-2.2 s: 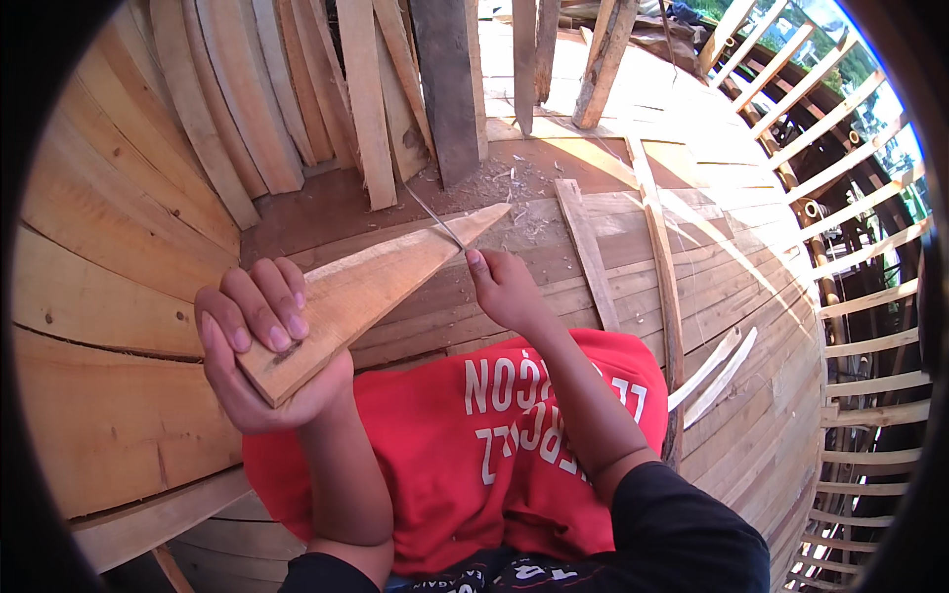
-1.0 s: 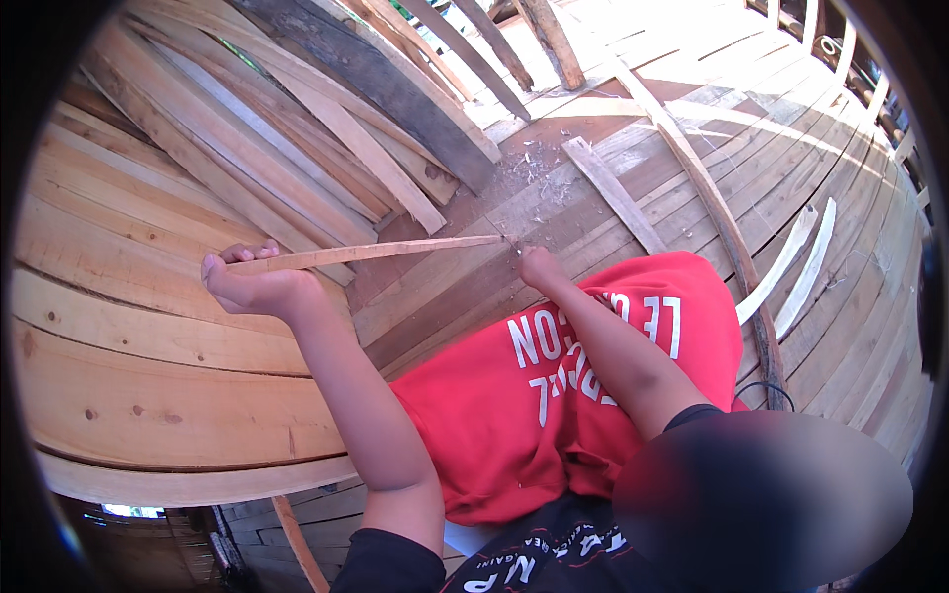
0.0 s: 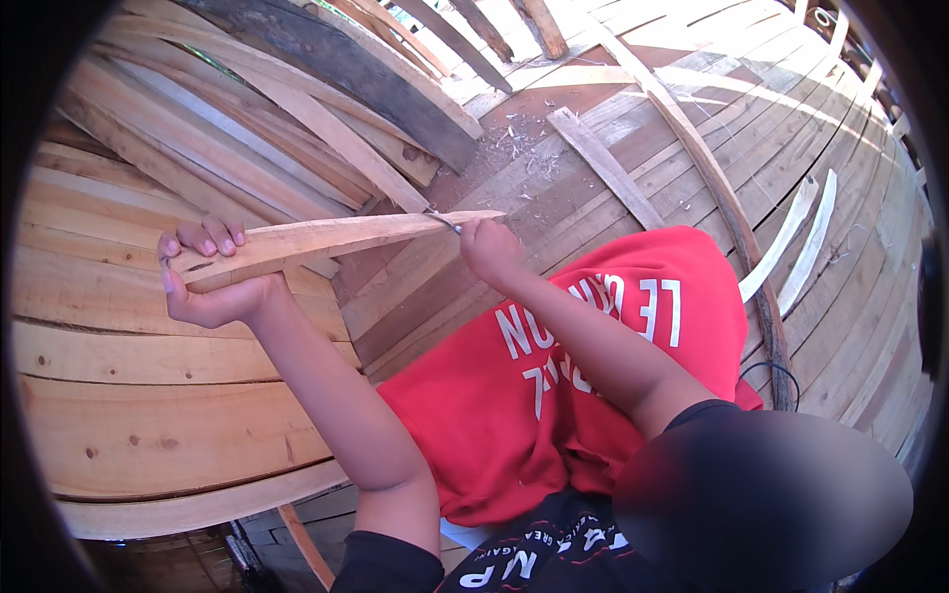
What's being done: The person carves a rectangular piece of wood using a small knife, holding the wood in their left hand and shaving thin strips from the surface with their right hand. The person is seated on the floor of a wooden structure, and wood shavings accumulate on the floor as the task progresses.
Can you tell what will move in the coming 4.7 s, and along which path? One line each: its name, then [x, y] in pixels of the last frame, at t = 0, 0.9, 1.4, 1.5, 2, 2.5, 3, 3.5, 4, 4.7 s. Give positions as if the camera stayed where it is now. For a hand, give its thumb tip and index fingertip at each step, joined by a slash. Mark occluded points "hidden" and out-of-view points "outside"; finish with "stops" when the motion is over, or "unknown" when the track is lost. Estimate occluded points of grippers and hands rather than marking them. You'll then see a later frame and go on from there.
tapered wooden plank: [341, 236] [339, 244] [344, 246] [342, 247] [335, 254] [332, 240] [340, 205] [339, 193] [356, 171] [354, 192]
small knife: [439, 218] [411, 229] [457, 222] [498, 219] [434, 230] [422, 214] [511, 226] [438, 214] [485, 203] [483, 207]
left hand: [164, 278]/[177, 251] [164, 278]/[180, 270] [168, 290]/[185, 279] [168, 291]/[184, 280] [167, 288]/[183, 282] [166, 264]/[187, 257] [167, 194]/[192, 202] [167, 147]/[189, 157] [167, 149]/[190, 157] [164, 188]/[183, 189]
right hand: [473, 221]/[478, 245] [442, 238]/[456, 265] [467, 227]/[478, 246] [485, 227]/[497, 245] [453, 229]/[471, 249] [454, 226]/[467, 247] [504, 223]/[514, 240] [461, 217]/[469, 237] [477, 212]/[483, 236] [472, 216]/[481, 238]

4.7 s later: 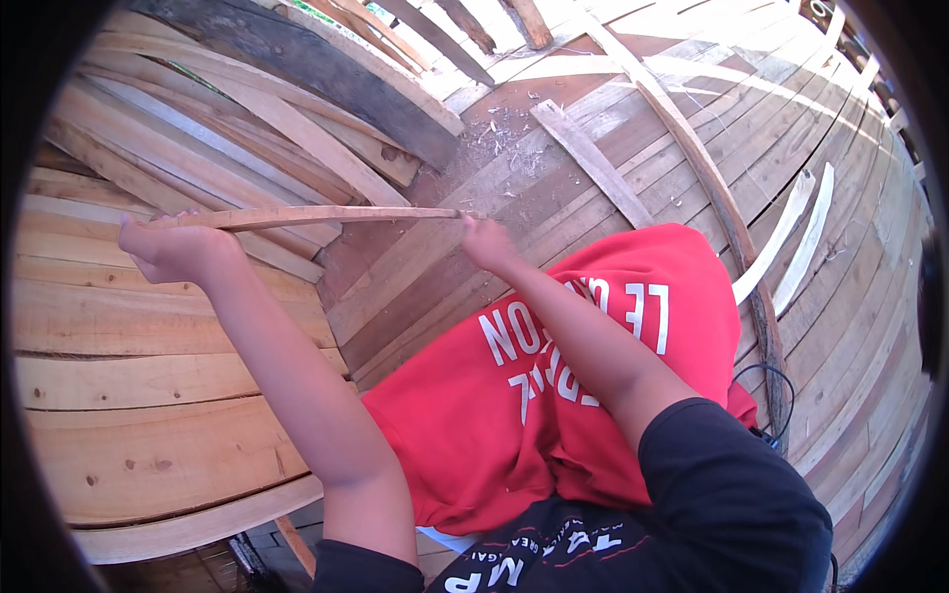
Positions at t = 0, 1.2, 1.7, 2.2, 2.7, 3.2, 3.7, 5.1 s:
tapered wooden plank: [319, 215] [306, 229] [310, 233] [304, 242] [314, 223] [307, 247] [312, 258] [325, 334]
small knife: [460, 213] [429, 220] [431, 217] [413, 221] [473, 212] [404, 230] [460, 225] [457, 241]
left hand: [131, 230]/[151, 228] [122, 246]/[141, 224] [128, 286]/[143, 243] [126, 281]/[142, 242] [127, 270]/[144, 239] [128, 270]/[149, 265] [142, 302]/[163, 300] [222, 414]/[229, 400]
right hand: [448, 224]/[459, 244] [444, 229]/[454, 254] [439, 234]/[450, 255] [442, 230]/[450, 252] [459, 230]/[466, 251] [431, 231]/[439, 255] [453, 229]/[463, 251] [455, 250]/[479, 268]

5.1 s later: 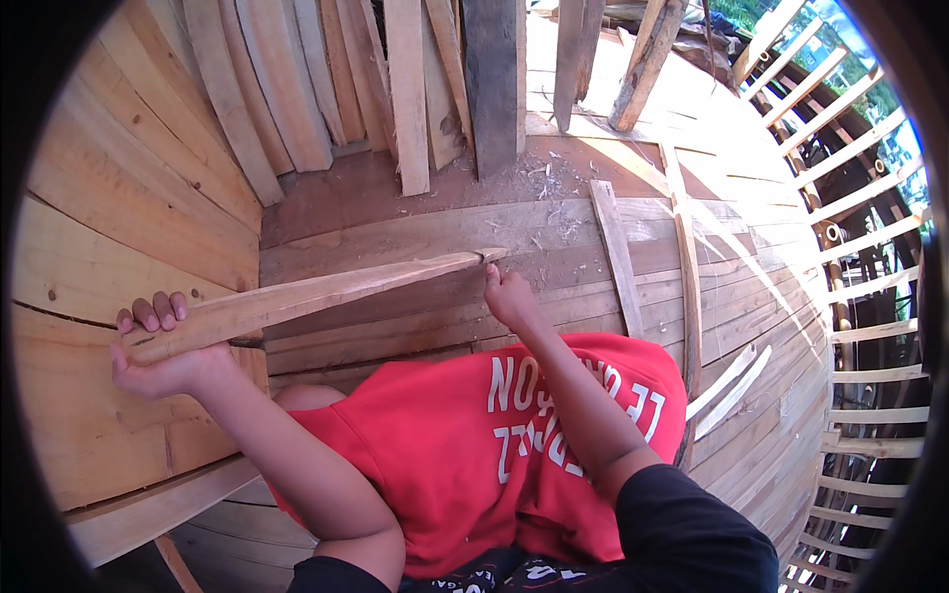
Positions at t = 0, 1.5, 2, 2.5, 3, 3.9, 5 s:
tapered wooden plank: [314, 294] [311, 297] [295, 298] [269, 302] [265, 309] [259, 299] [268, 294]
small knife: [482, 258] [452, 264] [522, 263] [527, 290] [506, 296] [508, 325] [582, 258]
left hand: [113, 347]/[130, 325] [112, 355]/[126, 330] [115, 342]/[126, 322] [102, 382]/[109, 346] [102, 384]/[109, 349] [103, 390]/[105, 359] [104, 370]/[111, 343]
right hand: [479, 267]/[484, 295] [469, 272]/[478, 300] [543, 283]/[552, 283] [541, 313]/[544, 298] [527, 310]/[527, 294] [537, 314]/[533, 299] [599, 280]/[598, 268]

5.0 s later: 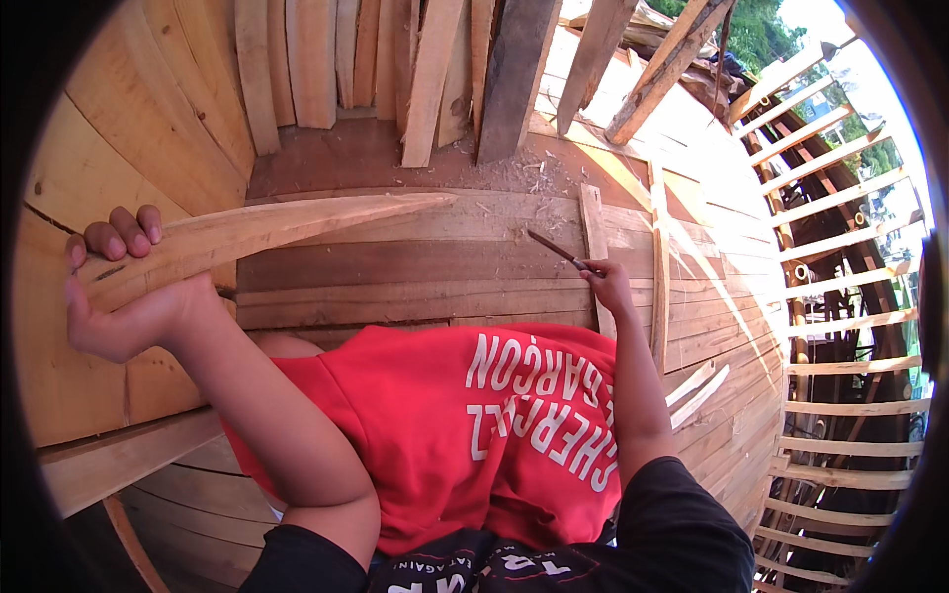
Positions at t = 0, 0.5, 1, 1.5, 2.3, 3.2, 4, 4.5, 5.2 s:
tapered wooden plank: [276, 225] [289, 222] [279, 220] [260, 229] [257, 224] [203, 245] [226, 231] [236, 223] [262, 214]
small knife: [565, 255] [525, 281] [559, 236] [482, 246] [502, 221] [452, 214] [535, 203] [545, 220] [577, 241]
left hand: [75, 283]/[89, 253] [76, 281]/[89, 250] [82, 272]/[95, 250] [69, 291]/[83, 267] [63, 303]/[76, 284] [63, 297]/[78, 278] [69, 287]/[85, 263] [85, 259]/[99, 249] [90, 255]/[110, 254]
right hand: [578, 278]/[579, 267] [555, 282]/[553, 268] [569, 273]/[559, 252] [524, 290]/[499, 259] [523, 271]/[511, 234] [497, 249]/[480, 217] [541, 243]/[531, 206] [567, 270]/[555, 234] [583, 285]/[582, 250]

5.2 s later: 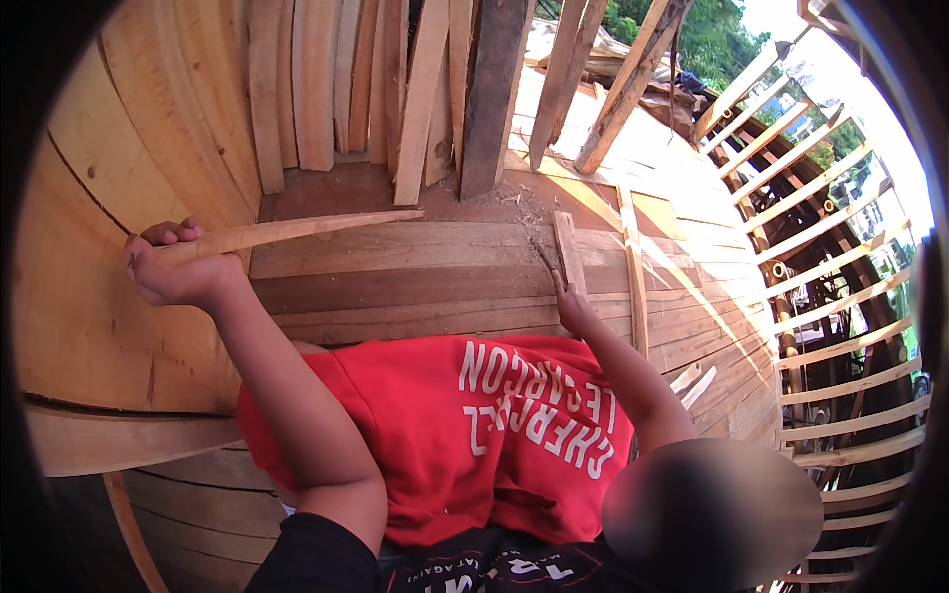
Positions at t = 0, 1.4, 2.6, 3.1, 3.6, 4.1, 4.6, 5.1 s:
tapered wooden plank: [288, 228] [465, 240] [455, 245] [507, 248] [615, 225] [647, 217] [647, 211] [585, 194]
small knife: [547, 262] [458, 249] [464, 239] [457, 230] [497, 207] [543, 260] [529, 247] [506, 218]
left hand: [135, 245]/[152, 248] [300, 229]/[322, 201] [280, 226]/[299, 201] [396, 180]/[394, 159] [635, 126]/[601, 101] [675, 118]/[643, 96] [667, 118]/[632, 95] [585, 106]/[555, 86]
right hand: [557, 302]/[553, 270] [496, 262]/[485, 285] [489, 264]/[473, 284] [494, 254]/[475, 268] [527, 244]/[504, 258] [538, 260]/[516, 271] [534, 257]/[514, 273] [523, 250]/[511, 272]

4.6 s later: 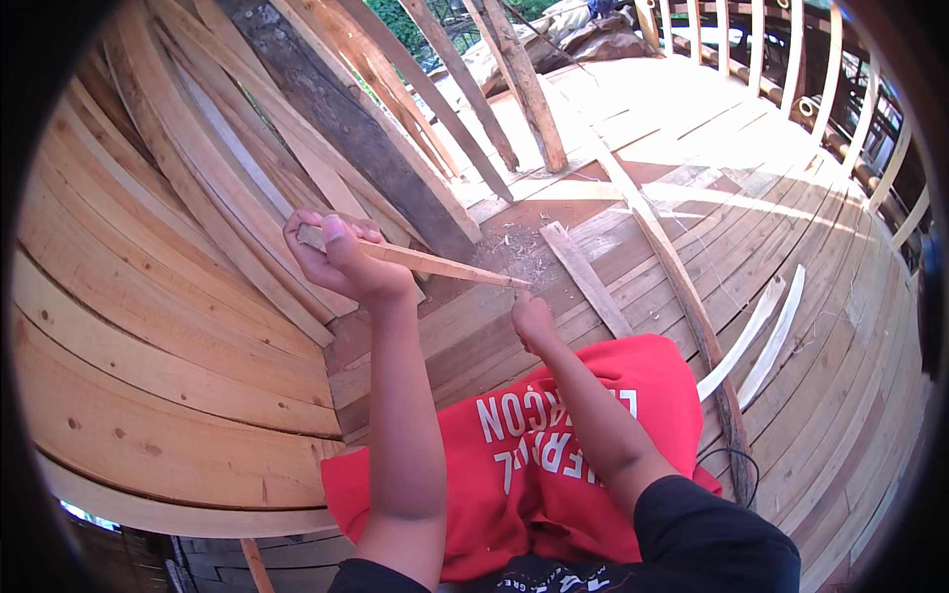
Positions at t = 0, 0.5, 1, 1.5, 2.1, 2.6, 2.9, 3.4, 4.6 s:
tapered wooden plank: [418, 261] [355, 298] [371, 309] [428, 276] [435, 243] [474, 224] [474, 236] [436, 268] [420, 337]
small knife: [513, 286] [469, 280] [469, 283] [545, 286] [461, 266] [512, 255] [512, 265] [467, 266] [489, 299]
left hand: [324, 218]/[319, 215] [296, 263]/[290, 260] [280, 295]/[283, 290] [295, 276]/[301, 265] [338, 205]/[344, 176] [344, 215]/[373, 172] [343, 247]/[368, 193] [310, 292]/[325, 238] [309, 417]/[303, 382]
right hand: [521, 292]/[516, 315] [500, 296]/[500, 320] [487, 301]/[489, 317] [528, 300]/[529, 315] [500, 283]/[498, 301] [517, 268]/[511, 286] [520, 271]/[514, 288] [503, 272]/[501, 292] [492, 304]/[499, 318]

